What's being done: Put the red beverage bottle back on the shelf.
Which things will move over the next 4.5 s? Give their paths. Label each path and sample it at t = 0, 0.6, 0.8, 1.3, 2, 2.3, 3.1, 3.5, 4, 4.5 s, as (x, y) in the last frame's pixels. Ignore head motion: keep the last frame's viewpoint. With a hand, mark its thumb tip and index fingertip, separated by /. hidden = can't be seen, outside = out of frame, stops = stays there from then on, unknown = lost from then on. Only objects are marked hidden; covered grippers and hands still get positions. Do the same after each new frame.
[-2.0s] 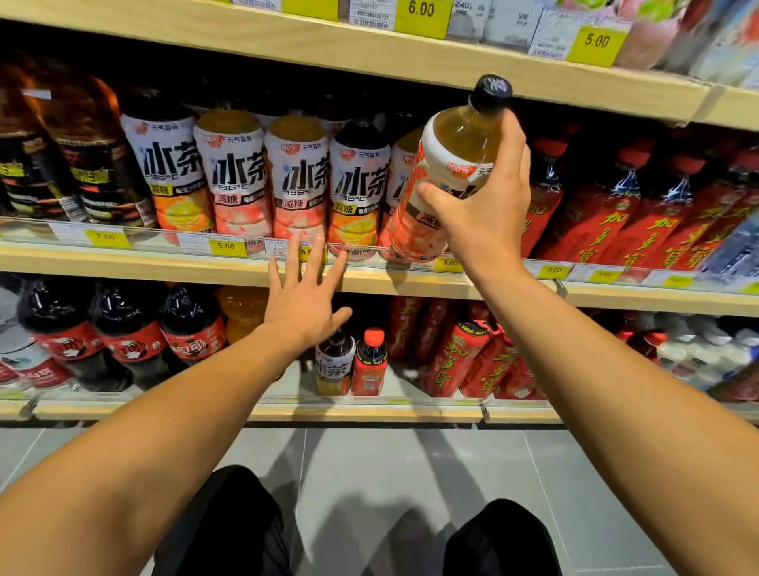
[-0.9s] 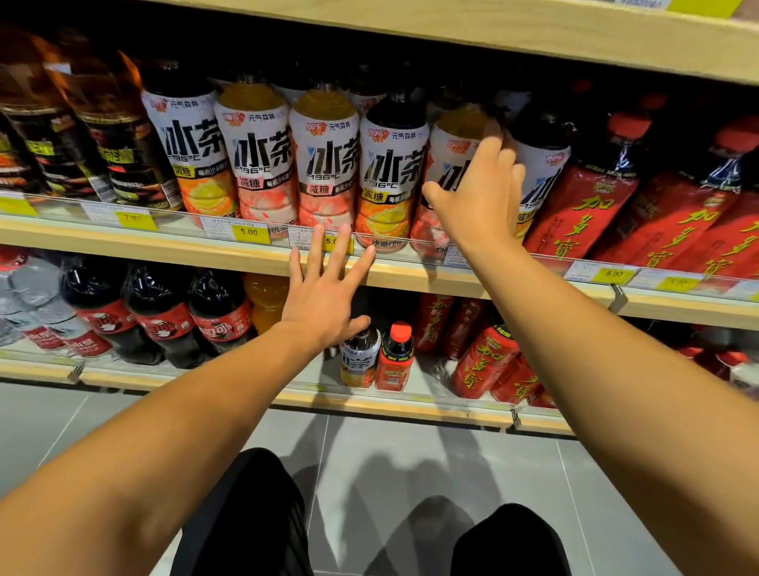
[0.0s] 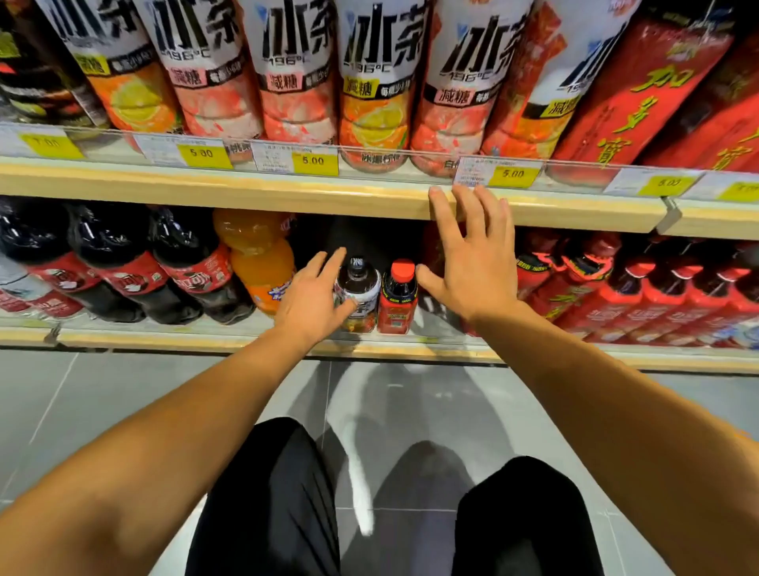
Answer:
lemon iced tea bottle: (359, 295) (353, 297) (344, 291) (427, 259) (669, 107) (676, 4) (555, 54) stops
left hand: (354, 299)/(338, 247) (352, 274)/(344, 257) (339, 264)/(330, 242) (434, 179)/(416, 161) (446, 231)/(446, 149) (427, 252)/(438, 169) (419, 269)/(435, 171) (422, 270)/(432, 173) (420, 266)/(435, 173) (421, 275)/(420, 200)
right hand: (417, 263)/(441, 190) (412, 263)/(442, 188) (411, 268)/(440, 188) (397, 325)/(455, 215) (600, 152)/outside (603, 62)/outside (525, 88)/outside (554, 65)/outside (532, 166)/(572, 94) (496, 258)/(520, 188)

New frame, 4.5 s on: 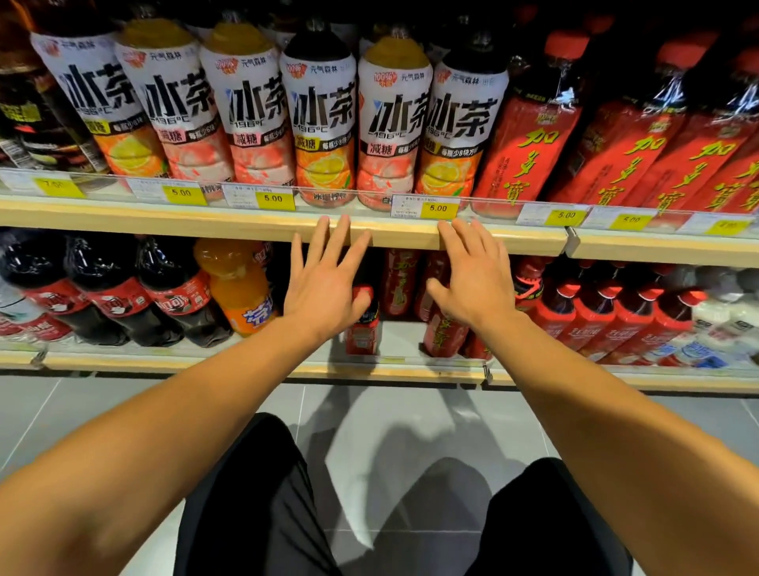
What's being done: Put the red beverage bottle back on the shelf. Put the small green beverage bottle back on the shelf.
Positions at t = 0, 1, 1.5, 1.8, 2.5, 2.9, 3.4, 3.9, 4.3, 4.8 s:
red herbal tea bottle: (363, 325) (362, 321) (415, 298) (489, 275) (581, 123) (565, 101) (525, 125) (526, 130) (522, 148) (522, 148)
left hand: (367, 292)/(362, 230) (360, 308)/(355, 281) (403, 269)/(409, 228) (477, 236)/(489, 186) (433, 266)/(443, 207) (435, 277)/(443, 209) (435, 279)/(445, 209) (440, 285)/(449, 207) (442, 241)/(440, 171) (360, 12)/outside
right hand: (429, 277)/(445, 219) (421, 298)/(444, 220) (399, 343)/(429, 245) (463, 311)/(505, 219) (536, 136)/(644, 69) (525, 109)/(625, 65) (484, 135)/(570, 96) (489, 157)/(584, 80) (496, 170)/(552, 97) outside

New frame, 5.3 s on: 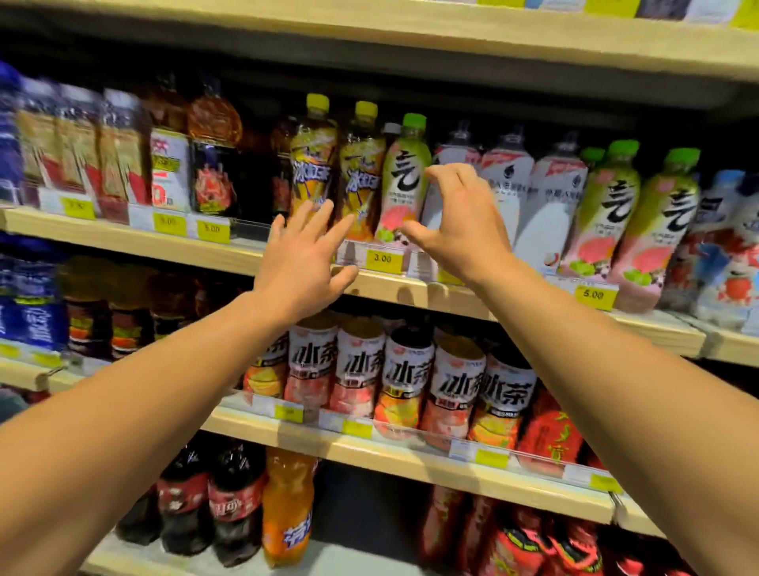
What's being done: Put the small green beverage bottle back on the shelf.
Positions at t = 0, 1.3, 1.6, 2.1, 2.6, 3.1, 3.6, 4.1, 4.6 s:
small green and pink bottle: (403, 184) (433, 144) (582, 191) (721, 190) outside (748, 190) (690, 206) (657, 228) (676, 234)
left hand: (356, 266)/(349, 215) (346, 265)/(340, 223) (458, 282)/(447, 236) (544, 320)/(540, 276) (554, 318)/(552, 269) (602, 333)/(602, 288) stops
right hand: (403, 220)/(427, 172) (413, 170)/(462, 65) (546, 208)/(628, 108) (685, 191)/outside (725, 202)/outside (706, 199)/outside (660, 206)/(742, 132) (634, 227)/(686, 172) (652, 291)/(714, 240)

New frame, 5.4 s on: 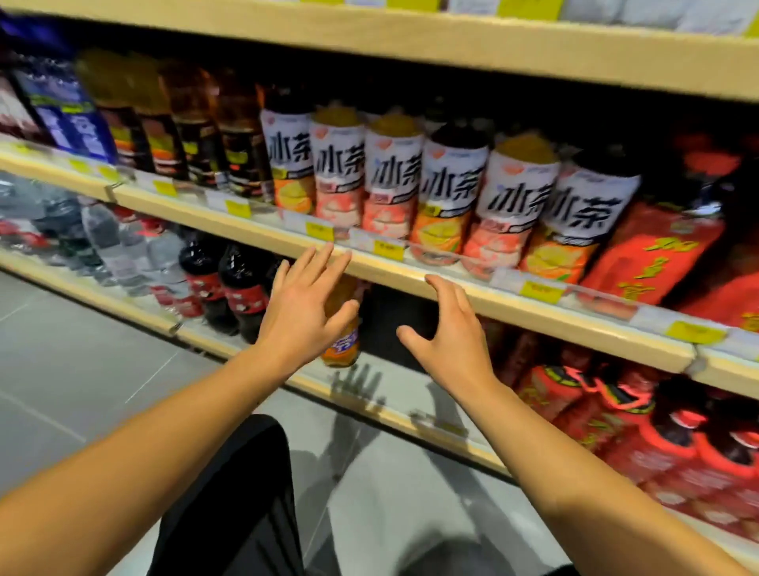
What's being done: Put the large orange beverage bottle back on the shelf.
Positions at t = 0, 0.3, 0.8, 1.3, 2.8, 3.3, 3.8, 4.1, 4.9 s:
large orange Fanta bottle: (343, 327) (343, 327) (319, 308) (359, 334) (365, 439) (355, 425) (360, 435) (375, 442) hidden
left hand: (354, 298)/(346, 250) (290, 330)/(285, 290) (287, 344)/(285, 307) (342, 373)/(337, 315) (334, 488)/(332, 431) (336, 480)/(325, 432) (337, 487)/(335, 427) (336, 500)/(341, 430) unknown
right hand: (399, 323)/(424, 272) (332, 334)/(358, 299) (309, 295)/(325, 305) (348, 342)/(398, 316) (372, 414)/(425, 413) (352, 402)/(395, 388) (369, 406)/(406, 395) (392, 409)/(435, 402) unknown

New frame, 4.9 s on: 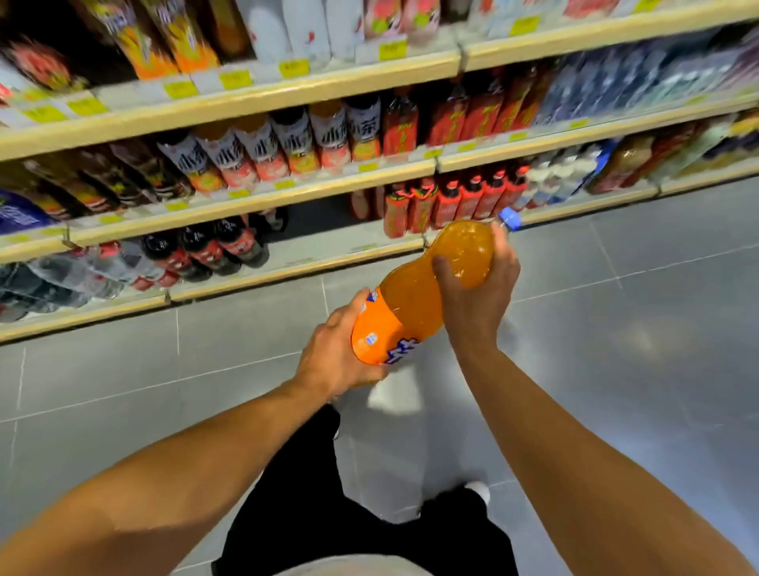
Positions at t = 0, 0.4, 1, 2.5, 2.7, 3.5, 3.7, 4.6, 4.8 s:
large orange Fanta bottle: (421, 295) (652, 345) outside outside outside outside outside outside outside
left hand: (392, 371)/(364, 289) (622, 443)/(577, 332) outside outside outside outside outside outside outside
right hand: (437, 258)/(494, 224) (751, 311)/outside outside outside outside outside outside outside outside

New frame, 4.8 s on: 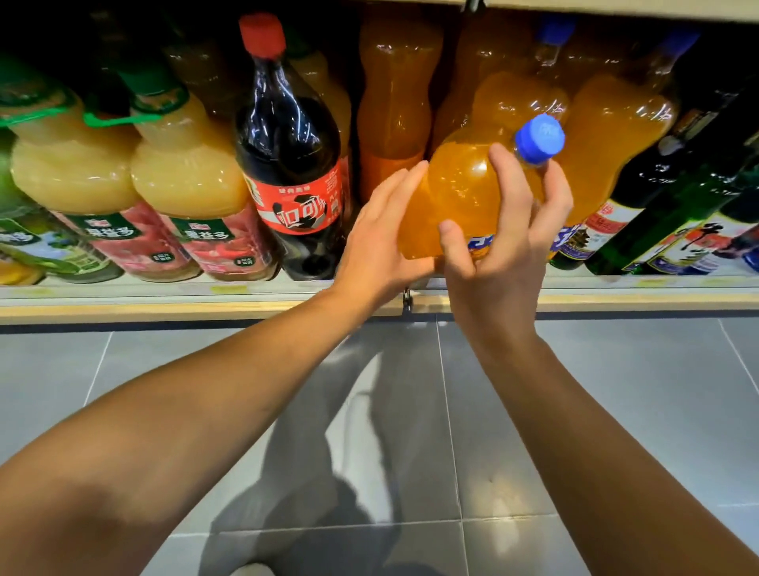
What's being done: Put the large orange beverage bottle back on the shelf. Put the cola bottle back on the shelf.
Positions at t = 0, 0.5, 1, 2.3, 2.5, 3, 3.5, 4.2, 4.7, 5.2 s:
large orange Fanta bottle: (465, 196) (417, 160) (409, 155) (411, 168) stops
large cola bottle: (291, 160) (291, 160) (291, 160) (288, 225) (300, 339) (309, 349) (312, 314) (319, 352) (319, 351) (324, 330)
left hand: (451, 248)/(419, 166) (428, 205)/(387, 147) (411, 224)/(376, 155) (323, 269)/(228, 114) (327, 381)/(266, 241) (331, 393)/(268, 291) (335, 362)/(275, 297) (343, 404)/(288, 356) (342, 473)/(265, 420) (328, 444)/(263, 395)
right hand: (452, 221)/(502, 156) (432, 148)/(435, 79) (418, 141)/(419, 78) (207, 100)/(172, 17) (255, 233)/(236, 188) (297, 264)/(299, 236) (271, 311)/(326, 237) (277, 337)/(331, 272) (280, 331)/(331, 275) (281, 320)/(339, 258)

